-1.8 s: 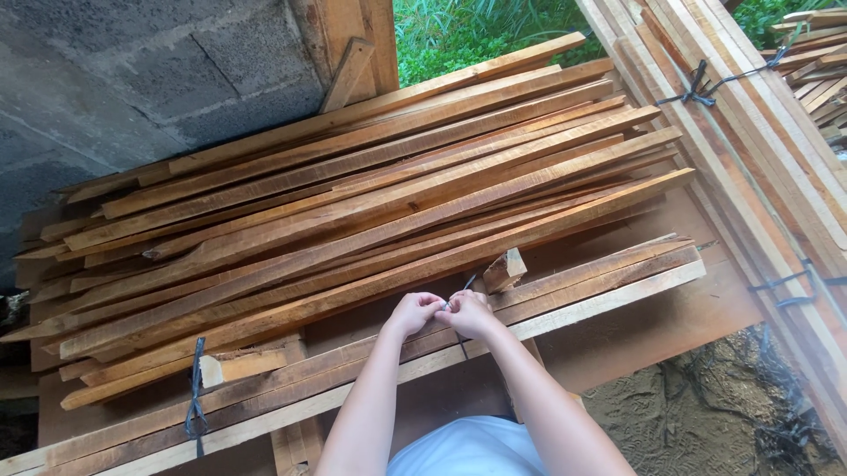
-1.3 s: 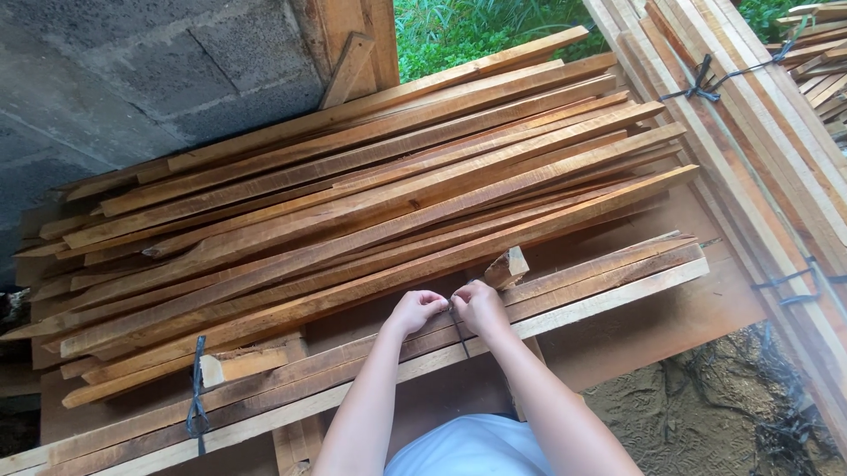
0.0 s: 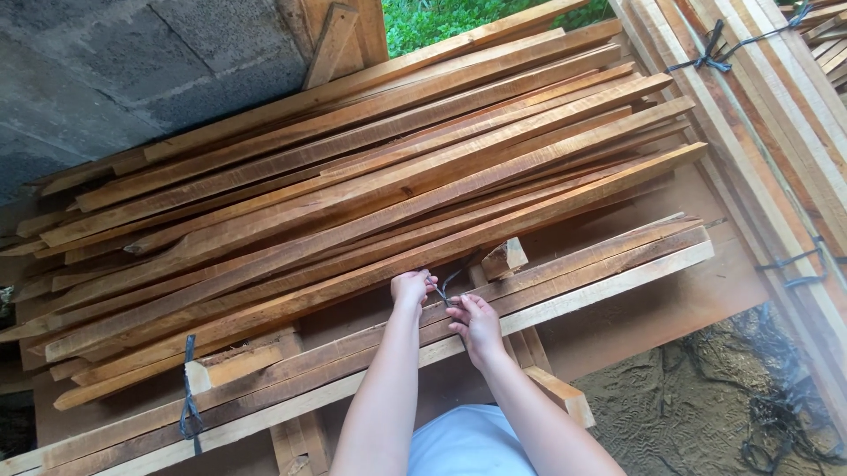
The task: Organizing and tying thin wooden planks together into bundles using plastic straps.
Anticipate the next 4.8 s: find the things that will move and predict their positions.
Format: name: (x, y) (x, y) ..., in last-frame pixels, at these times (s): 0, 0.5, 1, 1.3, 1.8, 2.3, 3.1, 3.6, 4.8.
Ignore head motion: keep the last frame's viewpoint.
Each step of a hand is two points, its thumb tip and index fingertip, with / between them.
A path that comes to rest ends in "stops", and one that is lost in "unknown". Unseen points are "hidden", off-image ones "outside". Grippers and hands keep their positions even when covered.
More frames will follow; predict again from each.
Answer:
tied bundle of thin wooden planks: (368, 358) (368, 358) (368, 358) (368, 358) (368, 358) (367, 365) (363, 361) (346, 375) (351, 374)
dark plastic strap: (443, 299) (444, 303) (448, 309) (447, 311) (451, 316) (451, 309) stops
left hand: (423, 271)/(426, 274) (415, 271)/(419, 271) (432, 260)/(433, 262) (443, 301)/(441, 300) (447, 305)/(446, 306) (382, 348)/(361, 329) (379, 347)/(364, 327) (384, 340)/(367, 336) (391, 387)/(365, 332)
right hand: (465, 298)/(461, 297) (463, 318)/(459, 322) (429, 286)/(433, 281) (434, 278)/(433, 279) (432, 277)/(429, 278) (435, 334)/(445, 298) (441, 326)/(445, 295) (414, 343)/(413, 309) (410, 382)/(390, 321)

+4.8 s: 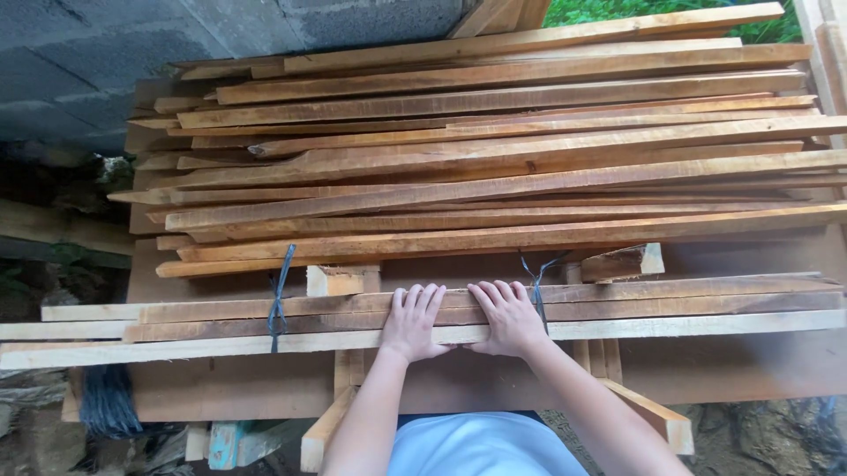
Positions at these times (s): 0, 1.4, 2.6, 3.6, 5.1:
tied bundle of thin wooden planks: (426, 321) (347, 331) (418, 325) (437, 323) (434, 358)
dark plastic strap: (537, 296) (537, 296) (531, 304) (558, 282) (558, 282)
left hand: (451, 348)/(442, 287) (236, 338)/(261, 336) (422, 324)/(413, 300) (418, 293)/(411, 294) (423, 373)/(418, 335)
right hand: (475, 348)/(472, 284) (244, 318)/(271, 315) (545, 311)/(530, 325) (494, 288)/(510, 290) (507, 374)/(507, 329)

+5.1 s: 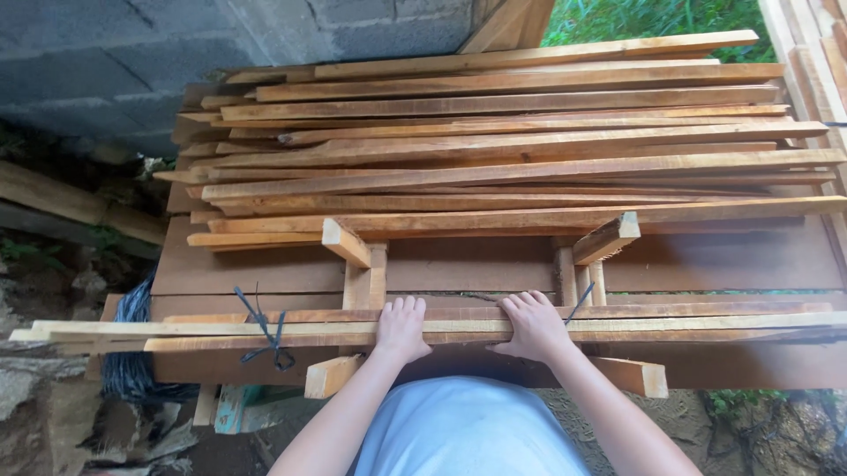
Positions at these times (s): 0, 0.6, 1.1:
tied bundle of thin wooden planks: (430, 328) (449, 333) (460, 320)
dark plastic strap: (572, 315) (552, 337) (543, 328)
left hand: (420, 347)/(417, 311) (569, 314)/(533, 315) (571, 309)/(544, 309)
right hand: (499, 348)/(500, 307) (591, 317)/(551, 322) (574, 316)/(540, 310)

